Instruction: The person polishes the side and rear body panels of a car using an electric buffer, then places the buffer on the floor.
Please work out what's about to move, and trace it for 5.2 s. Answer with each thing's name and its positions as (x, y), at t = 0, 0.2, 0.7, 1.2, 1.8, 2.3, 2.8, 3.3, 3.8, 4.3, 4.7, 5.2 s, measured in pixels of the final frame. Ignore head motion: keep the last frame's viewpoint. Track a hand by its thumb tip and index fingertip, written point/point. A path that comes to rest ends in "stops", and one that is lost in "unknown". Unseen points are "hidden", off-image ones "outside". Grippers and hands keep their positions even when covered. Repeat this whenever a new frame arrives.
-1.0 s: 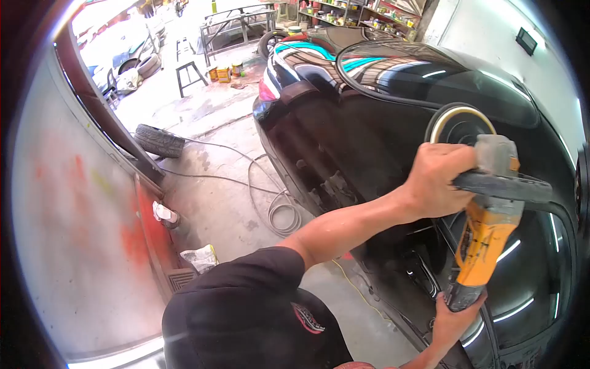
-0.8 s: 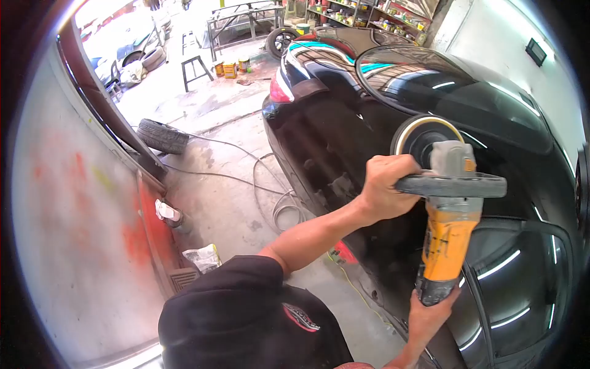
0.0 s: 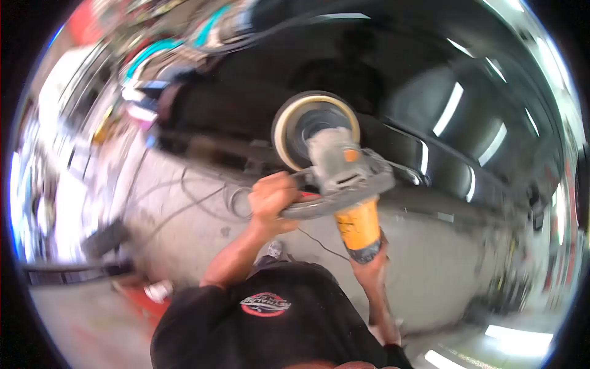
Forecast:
orange electric buffer: (343, 184) (374, 206) (372, 212) (328, 257) (350, 304) (357, 316) (345, 290) (333, 271) (323, 265) (335, 270) (318, 277) (310, 274)
left hand: (313, 210)/(299, 200) (360, 221)/(350, 211) (355, 213)/(354, 209) (324, 260)/(322, 250) (355, 313)/(352, 303) (366, 316)/(366, 309) (364, 302)/(367, 295) (354, 277)/(356, 275) (320, 270)/(324, 269) (267, 263)/(274, 252) stops
right hand: (353, 253)/(379, 229) (363, 263)/(391, 246) (345, 270)/(373, 254) (292, 304)/(318, 295) (330, 349)/(349, 336) (318, 342)/(338, 337) (294, 308)/(298, 314) (293, 290)/(300, 293) (295, 279)/(296, 278) (311, 283)/(308, 284) (314, 284)/(312, 283) (303, 289)/(303, 289)

